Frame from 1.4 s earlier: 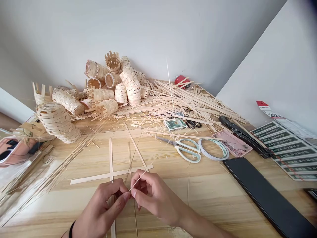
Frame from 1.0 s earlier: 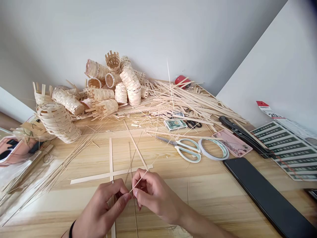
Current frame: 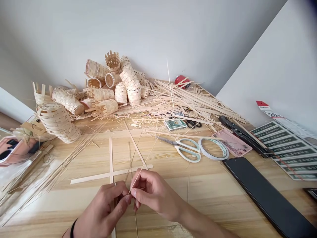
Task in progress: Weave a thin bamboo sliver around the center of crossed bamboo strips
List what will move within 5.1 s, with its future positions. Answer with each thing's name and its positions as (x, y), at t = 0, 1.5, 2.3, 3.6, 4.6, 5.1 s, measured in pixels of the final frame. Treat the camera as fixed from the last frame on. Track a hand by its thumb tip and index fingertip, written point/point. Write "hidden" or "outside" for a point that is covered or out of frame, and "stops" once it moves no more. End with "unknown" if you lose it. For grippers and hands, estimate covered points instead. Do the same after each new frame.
long thin bamboo sliver: (142, 169) (147, 162) (145, 170) (148, 169) (148, 165) (146, 163)
left hand: (132, 195)/(133, 212) (122, 191)/(114, 208) (125, 194)/(118, 208) (130, 198)/(129, 211) (130, 197)/(133, 205) (107, 168)/(105, 180)
right hand: (129, 193)/(135, 192) (136, 181)/(136, 176) (131, 190)/(133, 191) (129, 197)/(123, 188) (135, 171)/(137, 189) (147, 155)/(138, 165)

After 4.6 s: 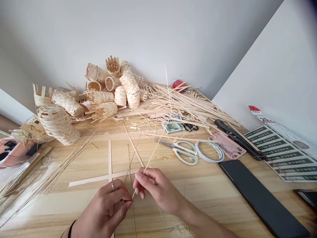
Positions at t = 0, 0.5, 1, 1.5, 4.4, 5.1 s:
long thin bamboo sliver: (147, 167) (145, 165) (146, 179) (141, 170) (138, 179) (145, 162)
left hand: (129, 200)/(132, 208) (107, 171)/(104, 183) (134, 219)/(128, 224) (132, 206)/(124, 207) (104, 187)/(111, 182) (148, 203)/(142, 210)
right hand: (135, 173)/(136, 192) (146, 158)/(137, 168) (139, 163)/(143, 183) (132, 171)/(138, 189) (149, 190)/(145, 187) (146, 180)/(133, 179)

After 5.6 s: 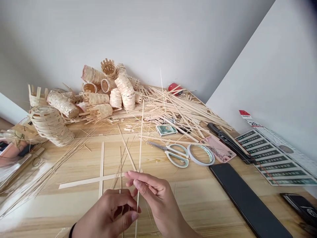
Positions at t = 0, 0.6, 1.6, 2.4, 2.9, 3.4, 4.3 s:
long thin bamboo sliver: (140, 165) (104, 147) (119, 131) (117, 125) (133, 106) (122, 107) (125, 136)
left hand: (138, 211)/(138, 218) (118, 178)/(119, 190) (125, 191)/(121, 201) (126, 192)/(125, 199) stops
right hand: (135, 180)/(126, 174) (122, 195)/(124, 199) (126, 200)/(130, 208) (129, 195)/(129, 199) (131, 194)/(128, 198) (131, 193)/(129, 197) (129, 196)/(128, 200)

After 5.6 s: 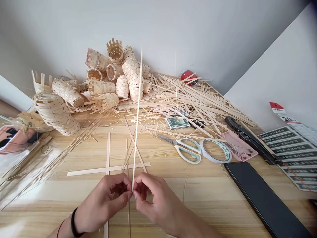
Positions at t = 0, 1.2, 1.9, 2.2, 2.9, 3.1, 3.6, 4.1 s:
long thin bamboo sliver: (138, 120) (141, 128) (148, 131) (145, 129) (144, 128) (142, 134) (141, 135) (152, 143)
left hand: (134, 191)/(131, 198) (133, 191)/(125, 201) (135, 193)/(128, 200) (135, 193)/(128, 202) (135, 198)/(128, 205) (136, 192)/(131, 202) (135, 192)/(130, 205) (132, 198)/(126, 209)
right hand: (136, 194)/(133, 196) (135, 197)/(136, 198) (138, 201)/(137, 199) (137, 200)/(138, 200) (136, 192)/(138, 192) (135, 192)/(137, 193) (135, 193)/(138, 194) (137, 192)/(140, 193)

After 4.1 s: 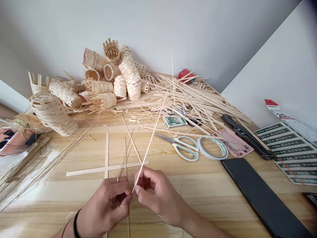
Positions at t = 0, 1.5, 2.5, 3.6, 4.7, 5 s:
long thin bamboo sliver: (150, 142) (143, 165) (140, 174) (134, 178) (129, 178) (131, 173)
left hand: (130, 196)/(124, 208) (133, 192)/(119, 208) (128, 191)/(110, 204) (124, 191)/(107, 206) (122, 190)/(106, 207) (126, 185)/(118, 207)
right hand: (135, 191)/(138, 191) (136, 178)/(141, 183) (146, 164)/(150, 168) (159, 148)/(163, 152) (184, 129)/(190, 133) (149, 155)/(146, 160)

